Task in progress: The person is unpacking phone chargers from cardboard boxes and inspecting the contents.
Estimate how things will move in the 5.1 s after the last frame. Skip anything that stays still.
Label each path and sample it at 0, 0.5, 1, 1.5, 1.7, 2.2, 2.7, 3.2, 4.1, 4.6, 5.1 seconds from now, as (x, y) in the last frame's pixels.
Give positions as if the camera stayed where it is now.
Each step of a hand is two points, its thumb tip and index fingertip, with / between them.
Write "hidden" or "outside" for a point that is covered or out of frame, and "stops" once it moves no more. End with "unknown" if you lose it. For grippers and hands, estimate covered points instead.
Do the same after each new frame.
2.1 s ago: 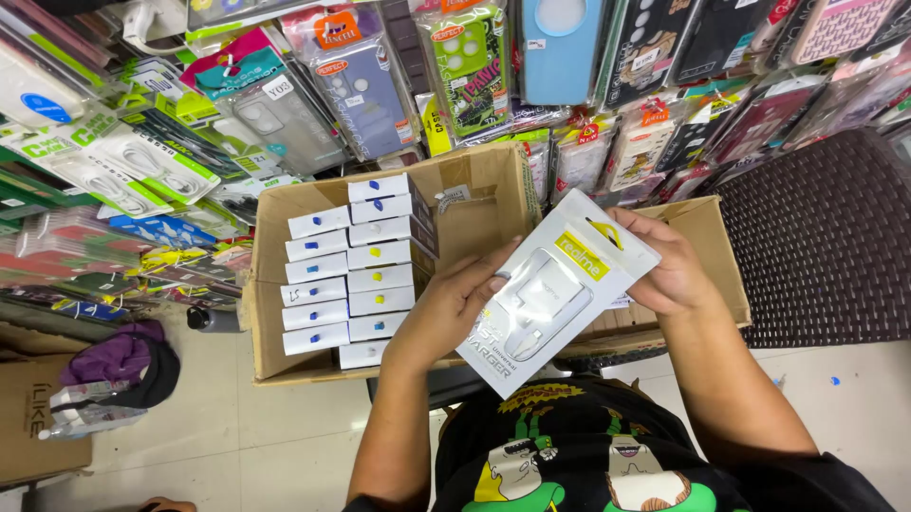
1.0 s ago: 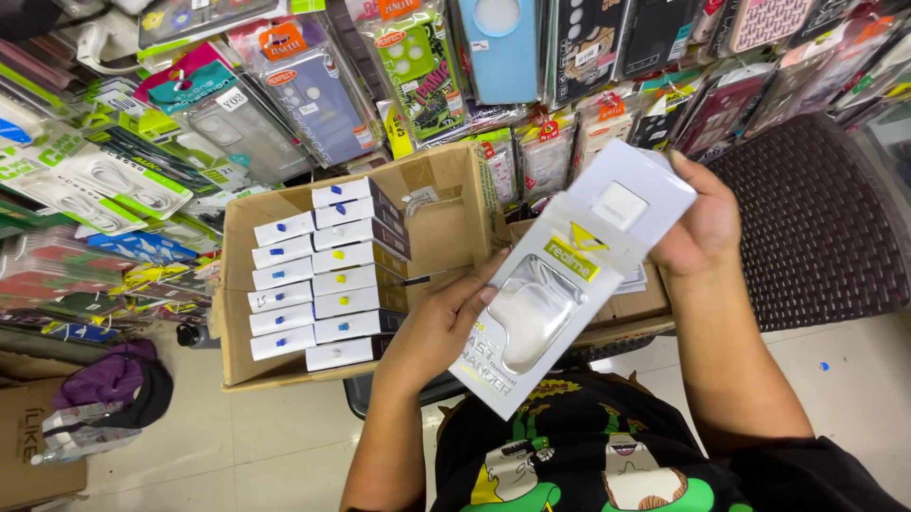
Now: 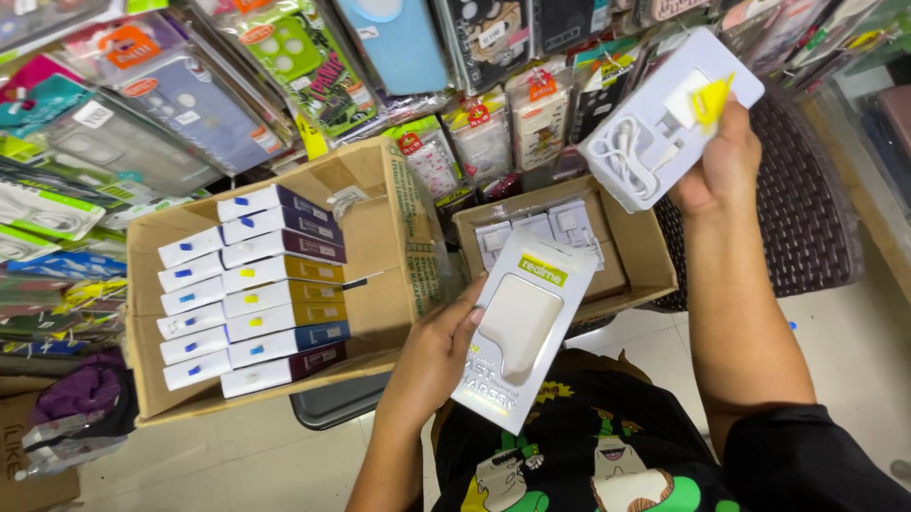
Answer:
white and yellow realme charger box: (520, 330) (555, 256) (538, 239) (551, 187) (542, 188) (491, 232) (470, 221) hidden hidden hidden hidden
white tray with realme charger and cable: (666, 121) (671, 168) (601, 238) (584, 253) (570, 254) (527, 273) (504, 259) (526, 281) (492, 267) (490, 256) (489, 251)
small yellow packaging scrap: (710, 100) (683, 151) (611, 224) (589, 238) (590, 238) (552, 269) (563, 275) (528, 289) (493, 273) (495, 257) (495, 257)
left hand: (482, 314)/(484, 274) (523, 252)/(519, 245) (540, 249)/(538, 235) (559, 260)/(548, 240) (551, 266)/(535, 242) (515, 284)/(495, 266) (494, 267)/(471, 249) (509, 285)/(499, 268) (497, 301)/(500, 299) (493, 287)/(503, 281) (501, 287)/(500, 286)
right hand: (734, 90)/(699, 75) (710, 132)/(679, 126) (602, 228)/(627, 169) (587, 238)/(605, 190) (588, 239)/(598, 197) (551, 275)/(552, 263) (571, 275)/(573, 273) (531, 291)/(549, 261) (492, 273)/(513, 246) (492, 266)/(518, 238) (493, 263)/(512, 234)

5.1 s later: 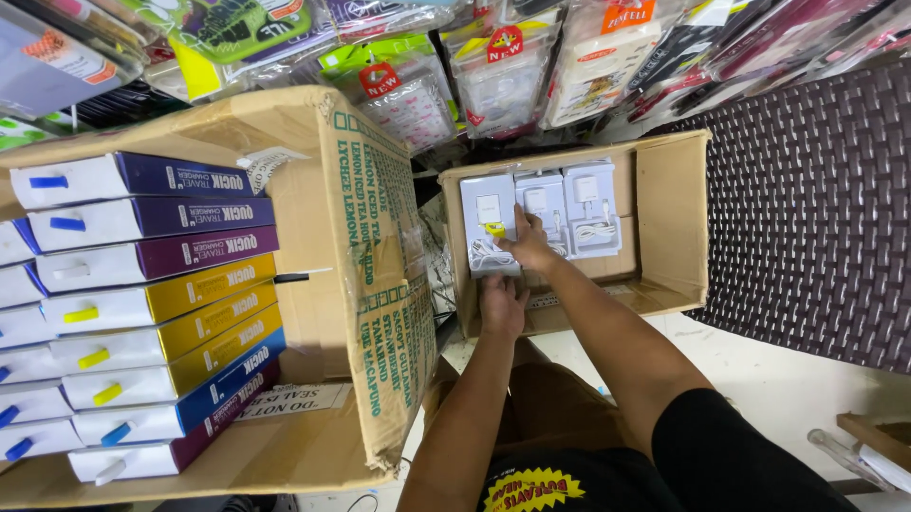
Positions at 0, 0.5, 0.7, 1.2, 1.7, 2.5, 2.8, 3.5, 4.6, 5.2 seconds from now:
white tray with realme charger and cable: (490, 223) (486, 278) (486, 278) (486, 278) hidden hidden hidden hidden hidden hidden
white and purple charger box: (174, 449) (174, 449) (174, 449) (174, 449) (174, 449) (141, 490) outside (344, 460) (258, 452) (242, 471)
left hand: (499, 272)/(496, 264) (551, 397)/(563, 380) (549, 509)/(541, 498) outside outside/(47, 511) outside outside outside/(260, 476) (182, 483)/(116, 510) (190, 488)/outside
right hand: (494, 241)/(521, 204) (562, 259)/(556, 245) (553, 273)/(540, 280) (228, 504)/(193, 434) (288, 505)/(262, 467) outside outside (301, 464)/(291, 414) outside outside

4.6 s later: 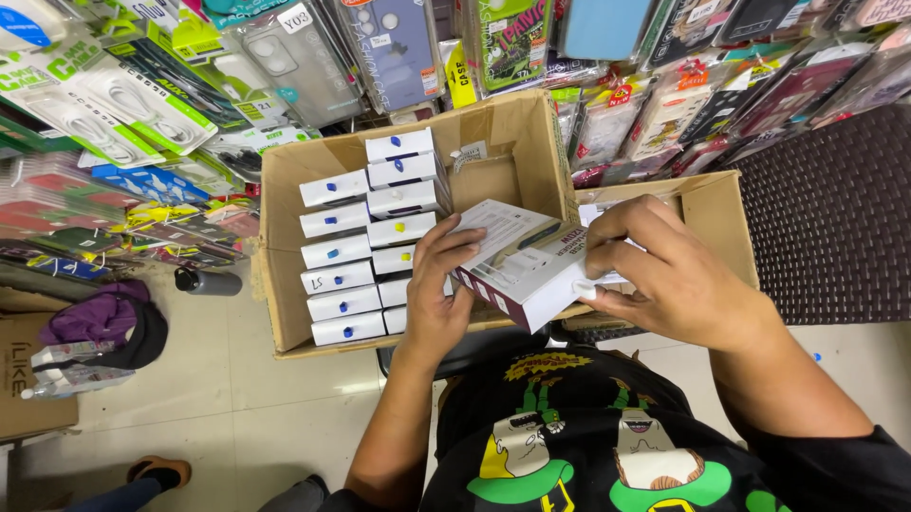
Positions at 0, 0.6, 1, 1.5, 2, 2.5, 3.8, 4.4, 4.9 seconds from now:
white and purple charger box: (515, 260) (513, 264) (517, 251) (516, 251) (514, 272) (512, 264) (567, 289) (490, 281) (519, 238)
white tray with Infinix charger and cable: hidden hidden hidden hidden hidden hidden (570, 263) (632, 184) (594, 236)
left hand: (471, 275)/(473, 252) (478, 276)/(475, 254) (468, 268)/(469, 249) (466, 265)/(460, 245) (478, 282)/(476, 240) (485, 274)/(487, 232) (522, 308)/(503, 293) (446, 312)/(449, 288) (494, 260)/(487, 226)
right hand: (591, 301)/(591, 266) (583, 304)/(563, 273) (591, 274)/(589, 271) (584, 283)/(582, 292) (588, 287)/(585, 257) (594, 286)/(590, 250) (656, 155)/(630, 160) (697, 113)/(665, 109) (653, 126)/(621, 133)

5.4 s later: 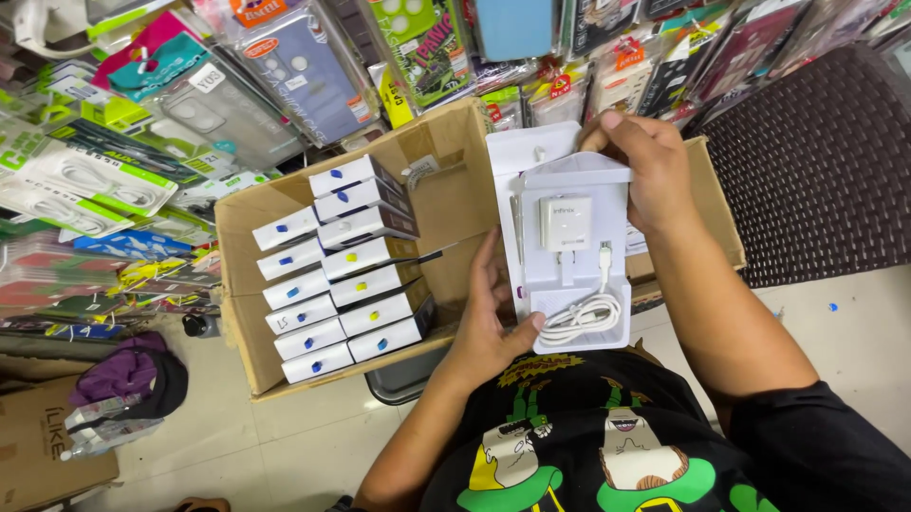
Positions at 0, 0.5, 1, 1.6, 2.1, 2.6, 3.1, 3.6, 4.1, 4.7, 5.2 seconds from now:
white and purple charger box: (510, 213) (603, 162) (688, 100) hidden hidden hidden hidden hidden hidden hidden hidden
white tray with Infinix charger and cable: (574, 256) (657, 214) (690, 169) (634, 219) (627, 212) (618, 218) (631, 207) (636, 212) (626, 217) (638, 200) hidden
left hand: (542, 312)/(493, 233) (633, 251)/(595, 203) (672, 196)/(647, 172) (626, 236)/(607, 225) (625, 225)/(605, 210) (643, 254)/(639, 254) (651, 257)/(644, 255) (655, 263)/(649, 263) (658, 261)/(645, 252) (683, 259)/(677, 251) (582, 240)/(580, 231)
right hand: (610, 118)/(590, 149) (707, 217)/(692, 165) (719, 192)/(730, 136) (659, 226)/(653, 197) (645, 211)/(644, 186) (643, 205)/(640, 192) (647, 204)/(660, 166) (637, 187)/(641, 160) (632, 177)/(636, 169) (681, 212)/(679, 202) (557, 224)/(537, 201)

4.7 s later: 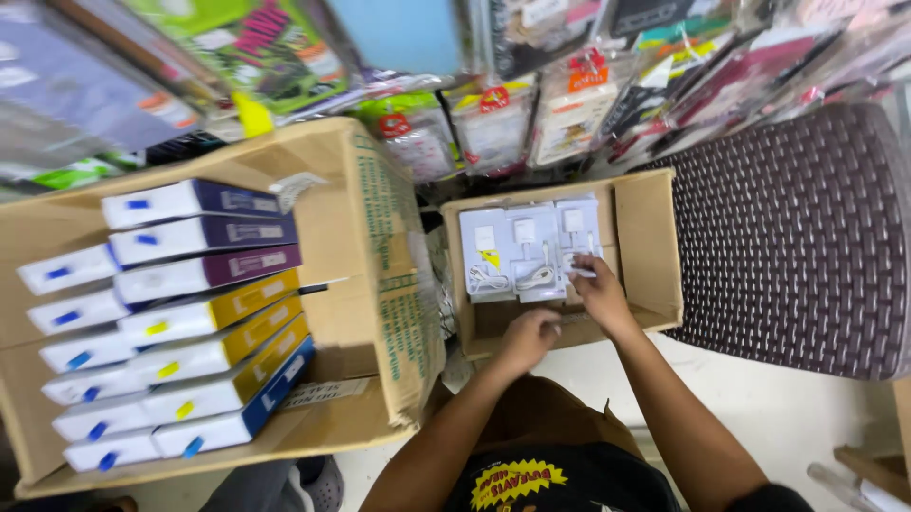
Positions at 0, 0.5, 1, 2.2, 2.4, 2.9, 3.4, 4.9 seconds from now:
white and blue charger box: (238, 415) (238, 415) (238, 415) (199, 369) (189, 374) (131, 393) (62, 420) (69, 387)
left hand: (560, 331)/(559, 318) (316, 430)/(316, 418) (74, 437)/(71, 409) (65, 451)/(45, 431) (58, 452)/(27, 381) outside outside outside
right hand: (572, 274)/(575, 260) (342, 357)/(314, 332) (240, 432)/(191, 420) (168, 380)/(160, 342) (131, 388)/(122, 337) (86, 455)/(65, 407) outside (40, 482)/outside

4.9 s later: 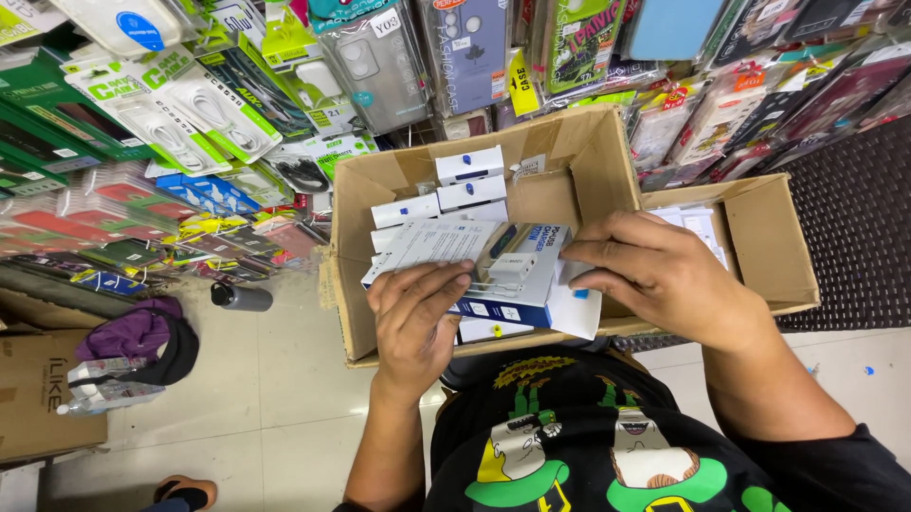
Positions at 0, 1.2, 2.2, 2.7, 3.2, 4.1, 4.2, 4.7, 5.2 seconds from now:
white and blue charger box: (484, 270) (530, 318) (492, 255) (512, 230) (597, 165) (804, 170) (779, 192) hidden hidden
white tray with Tecno charger and cable: hidden (650, 193) (616, 203) (577, 258) (624, 272) (812, 228) (786, 243) (742, 222) (720, 223)
left hand: (456, 302)/(464, 279) (483, 331)/(480, 282) (458, 273)/(438, 216) (500, 283)/(498, 220) (606, 309)/(551, 231) (804, 243)/(770, 203) (782, 258)/(745, 225) (748, 259)/(729, 226) (724, 278)/(715, 277)
right hand: (577, 291)/(566, 257) (814, 150)/(740, 148) (657, 172)/(646, 133) (608, 215)/(624, 159) (674, 231)/(712, 152) (820, 266)/(837, 204) (802, 276)/(810, 221) (749, 251)/(751, 211) (728, 235)/(745, 206)

